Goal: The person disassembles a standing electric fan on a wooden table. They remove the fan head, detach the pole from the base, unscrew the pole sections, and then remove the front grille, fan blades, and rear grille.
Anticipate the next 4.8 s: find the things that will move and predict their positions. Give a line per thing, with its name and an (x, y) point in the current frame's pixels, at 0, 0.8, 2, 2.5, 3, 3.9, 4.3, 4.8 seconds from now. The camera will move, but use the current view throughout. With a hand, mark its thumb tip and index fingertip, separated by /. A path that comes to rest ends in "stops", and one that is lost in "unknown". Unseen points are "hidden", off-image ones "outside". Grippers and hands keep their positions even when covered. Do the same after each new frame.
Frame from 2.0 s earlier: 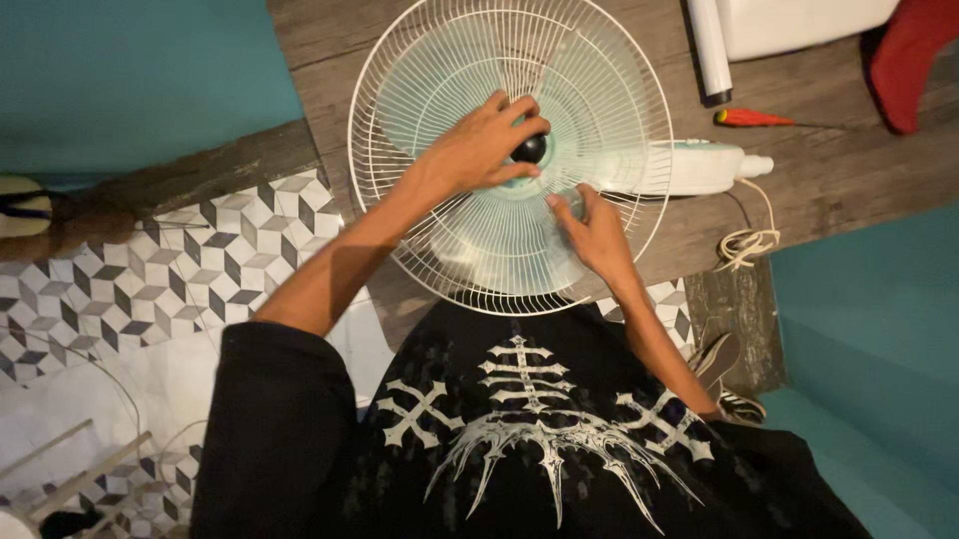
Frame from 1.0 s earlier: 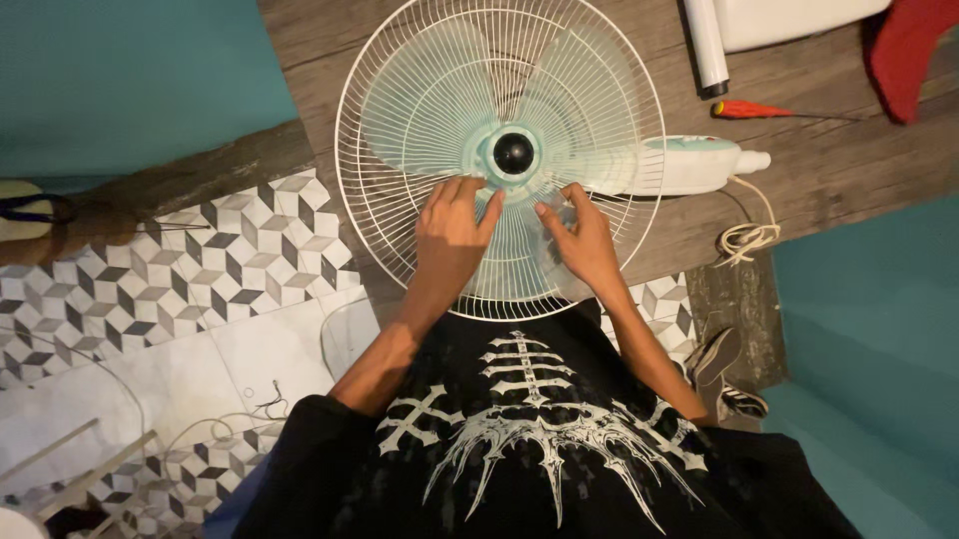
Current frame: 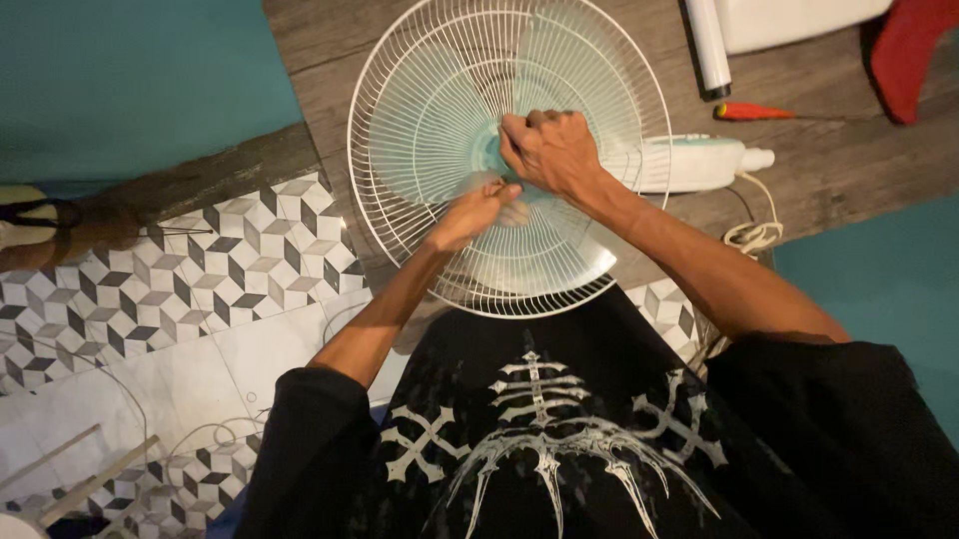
black round blade cap: (520, 150) (523, 162) (528, 173) (533, 176) (542, 166) (548, 167) (543, 170) (538, 177)
translucent teal fan blades: (506, 151) (511, 165) (519, 175) (522, 175) (529, 169) (531, 169) (527, 172) (523, 181)
white fan head with wire rear grille: (509, 156) (508, 168) (510, 179) (512, 175) (516, 169) (524, 165) (519, 174) (517, 186)
left hand: (517, 191)/(519, 201) (506, 195)/(502, 207) (511, 209)/(511, 221) (517, 214)/(516, 203) (522, 211)/(512, 211) (516, 199)/(516, 199) (519, 193)/(520, 188) (514, 197)/(516, 211)
right hand: (504, 137)/(522, 140) (510, 154)/(524, 149) (519, 184)/(545, 156) (515, 189)/(562, 177) (525, 173)/(561, 180) (529, 160)/(566, 182) (535, 157)/(566, 178) (527, 179)/(569, 183)

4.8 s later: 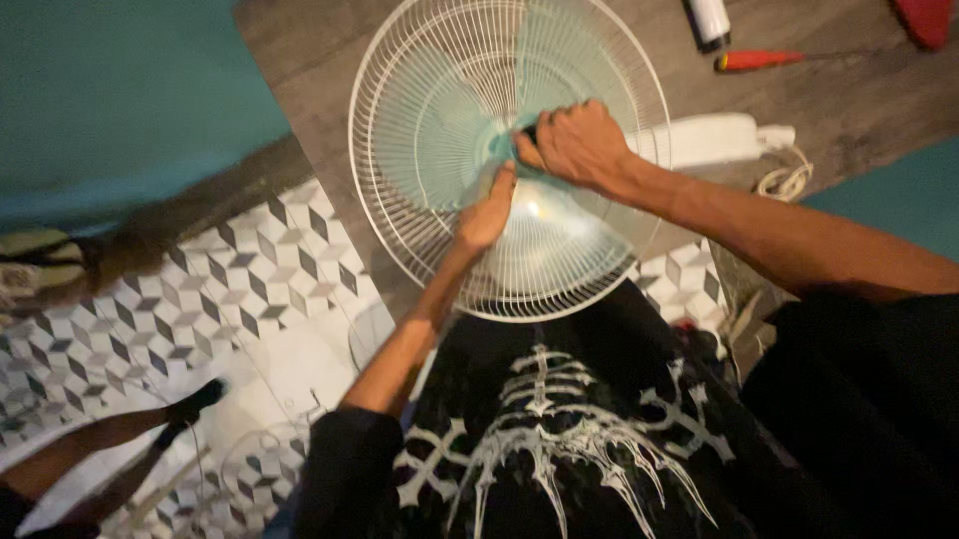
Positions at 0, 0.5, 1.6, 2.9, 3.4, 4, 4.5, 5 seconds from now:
left hand: (507, 166)/(513, 180) (500, 167)/(509, 179) (511, 151)/(514, 149) (516, 153)/(516, 159) (517, 153)/(519, 152) (510, 146)/(513, 145) (510, 144)/(521, 162) (511, 145)/(523, 160)
right hand: (518, 144)/(564, 141) (535, 182)/(545, 133) (534, 161)/(548, 119) (539, 162)/(554, 137) (521, 156)/(556, 136) (530, 151)/(546, 114) (531, 147)/(561, 124) (540, 153)/(544, 114)

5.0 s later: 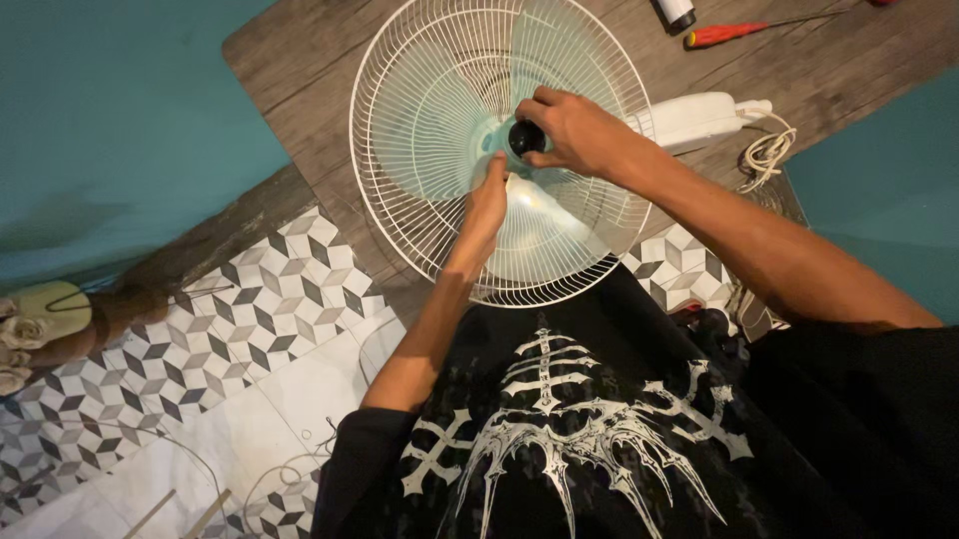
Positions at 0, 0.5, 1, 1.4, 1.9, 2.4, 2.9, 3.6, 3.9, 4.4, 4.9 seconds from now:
right hand: (528, 160)/(528, 121) (504, 135)/(550, 135) (504, 146)/(546, 134) (525, 172)/(526, 117) (526, 170)/(530, 125) (514, 163)/(527, 115) (514, 167)/(527, 118) (515, 170)/(527, 132) (511, 170)/(514, 118) (509, 166)/(503, 122) (508, 168)/(499, 118)

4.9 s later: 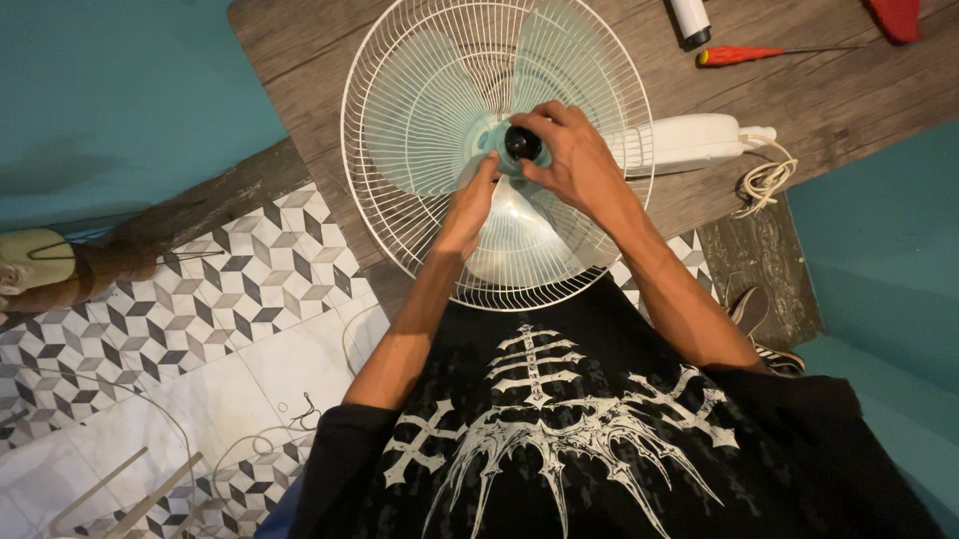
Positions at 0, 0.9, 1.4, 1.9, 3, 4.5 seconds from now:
black round blade cap: (523, 142) (525, 140) (524, 139) (526, 140) (522, 145) (606, 47)
translucent teal fan blades: (511, 144) (513, 141) (512, 143) (514, 142) (512, 147) (466, 148)
white fan head with wire rear grille: (498, 145) (500, 144) (499, 146) (501, 146) (498, 149) (446, 146)
left hand: (492, 154)/(508, 158) (493, 155)/(505, 155) (493, 153)/(505, 156) (495, 155)/(507, 154) (493, 157)/(509, 160) (438, 168)/(448, 176)
right hand: (518, 168)/(517, 117) (511, 150)/(549, 134) (516, 152)/(535, 125) (513, 156)/(534, 122) (516, 177)/(522, 122) (619, 51)/(607, 52)

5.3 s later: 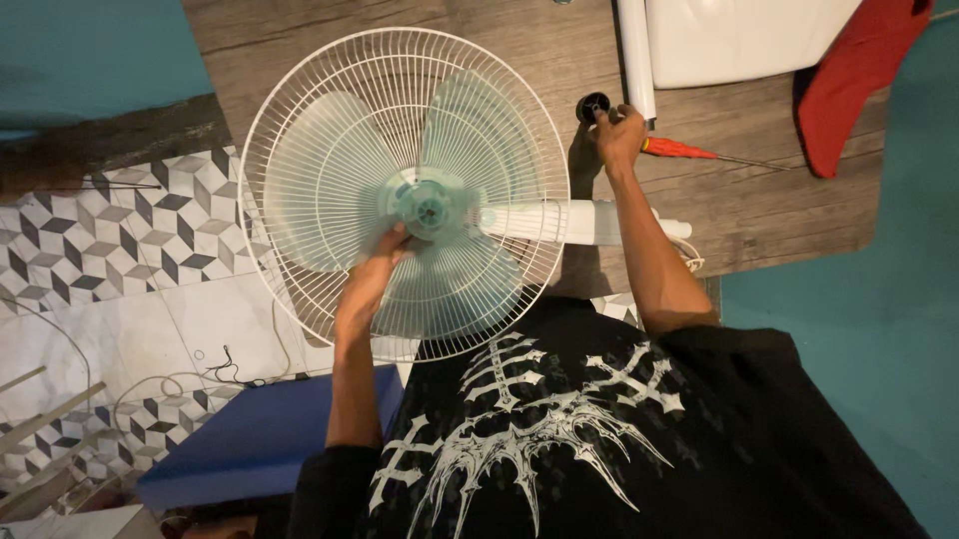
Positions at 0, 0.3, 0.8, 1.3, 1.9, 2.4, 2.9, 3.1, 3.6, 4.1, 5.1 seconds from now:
black round blade cap: (593, 108) (580, 94) stops
translucent teal fan blades: (426, 208) (440, 203) (440, 206) (450, 227) (449, 227) (452, 225) (456, 227) (463, 227) (445, 8) outside (315, 47)
white fan head with wire rear grille: (408, 196) (420, 190) (420, 199) (424, 222) (422, 229) (420, 227) (422, 220) (419, 221) (395, 217) (381, 218) (368, 193)
left hand: (399, 226)/(410, 220) (408, 222)/(423, 218) (409, 231)/(422, 229) (415, 260)/(418, 246) (418, 252)/(428, 243) (430, 258)/(427, 232) (443, 293)/(427, 246) (429, 290)/(431, 243) (364, 234)/(409, 210) (345, 238)/(397, 221) (349, 213)/(393, 206)
right hand: (598, 108)/(612, 105) (581, 232)/(571, 186) (581, 253)/(574, 201) (592, 261)/(581, 214) (495, 264)/(487, 248) (502, 256)/(491, 241) (508, 254)/(497, 241) (518, 251)/(506, 240) (505, 58)/(512, 27) outside (357, 23)/(333, 23)

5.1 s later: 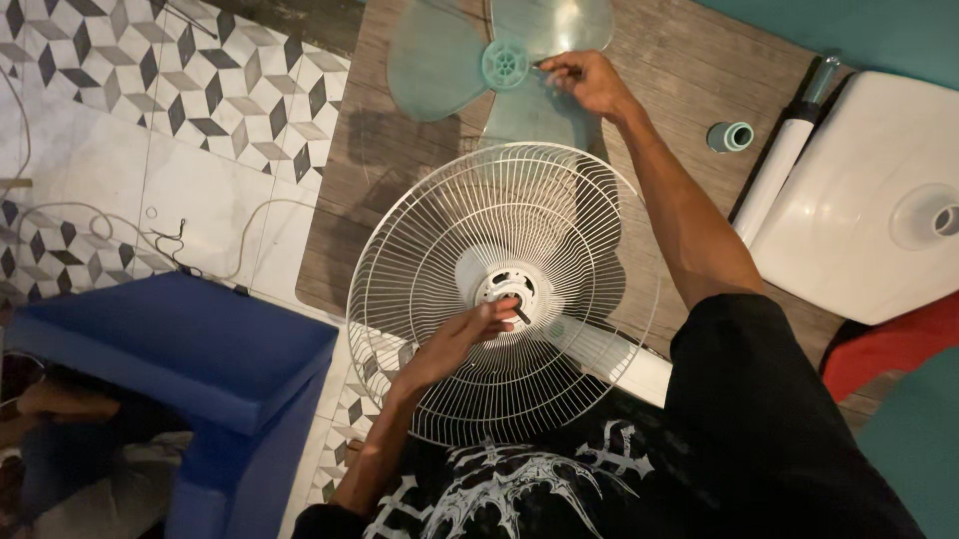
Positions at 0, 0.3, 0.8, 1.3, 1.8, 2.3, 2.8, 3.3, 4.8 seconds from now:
translucent teal fan blades: (505, 64) (491, 91) stops
white fan head with wire rear grille: (506, 290) (503, 285) (509, 309) (548, 333) (544, 341) (539, 329) (541, 324) (535, 321) (546, 324)
left hand: (486, 310)/(514, 307) (513, 330)/(515, 296) (515, 340)/(524, 308) (548, 371)/(555, 336) (348, 394)/(377, 375) (487, 305)/(491, 292) (529, 315)/(533, 302) (528, 314)/(532, 301) (521, 318)/(528, 303)
right hand: (563, 82)/(543, 67) (569, 69)/(560, 47) (557, 297)/(559, 272) (552, 362)/(564, 346) (539, 369)/(555, 358) (536, 370)/(549, 356) (538, 357)/(548, 347) (623, 365)/(641, 361) (554, 355)/(546, 314)

